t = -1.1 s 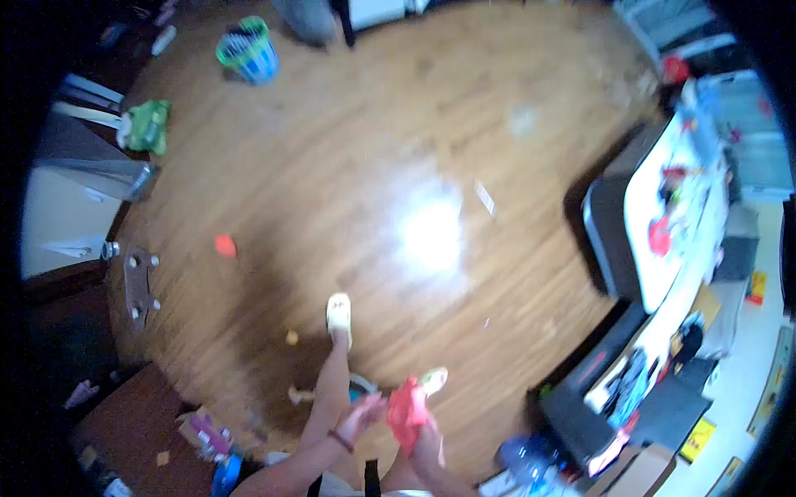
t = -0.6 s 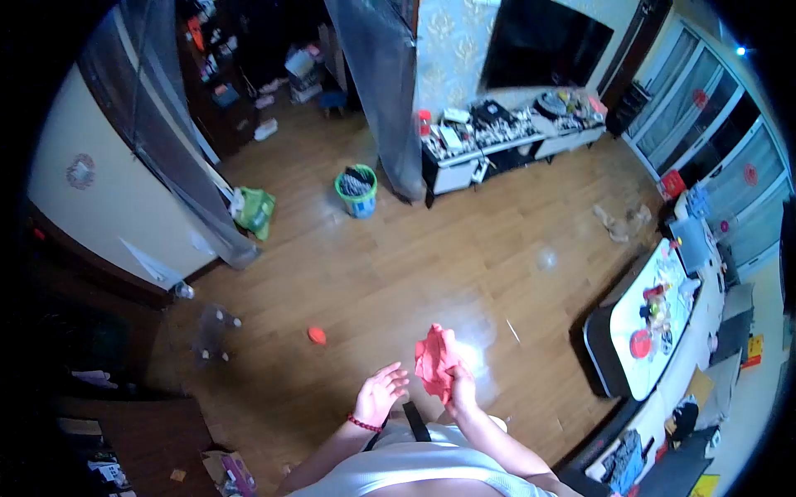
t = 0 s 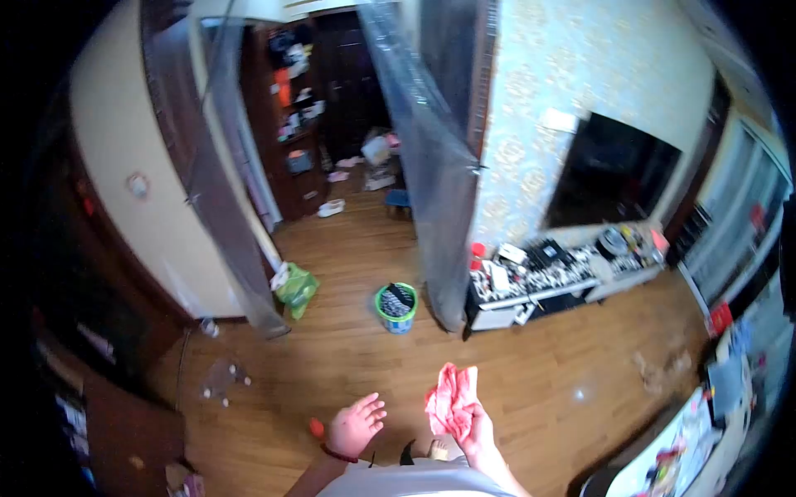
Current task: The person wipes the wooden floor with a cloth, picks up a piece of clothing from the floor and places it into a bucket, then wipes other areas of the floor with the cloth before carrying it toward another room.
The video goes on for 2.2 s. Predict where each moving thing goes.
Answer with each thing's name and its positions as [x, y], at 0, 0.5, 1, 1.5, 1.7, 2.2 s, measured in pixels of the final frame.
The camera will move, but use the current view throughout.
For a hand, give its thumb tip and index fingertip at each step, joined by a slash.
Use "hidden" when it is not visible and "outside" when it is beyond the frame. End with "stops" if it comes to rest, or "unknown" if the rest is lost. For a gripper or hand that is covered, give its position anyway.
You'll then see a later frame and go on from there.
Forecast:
pink cloth: [451, 399] [414, 287] [376, 214] [345, 143] [356, 129] [432, 124]
left hand: [347, 406]/[369, 397] [253, 317]/[263, 307] [305, 179]/[317, 180] [309, 137]/[318, 139] [323, 136]/[331, 137] [405, 97]/[414, 102]
right hand: [464, 409]/[459, 392] [426, 283]/[417, 277] [384, 211]/[382, 208] [351, 141]/[349, 141] [363, 127]/[363, 128] [433, 124]/[437, 126]

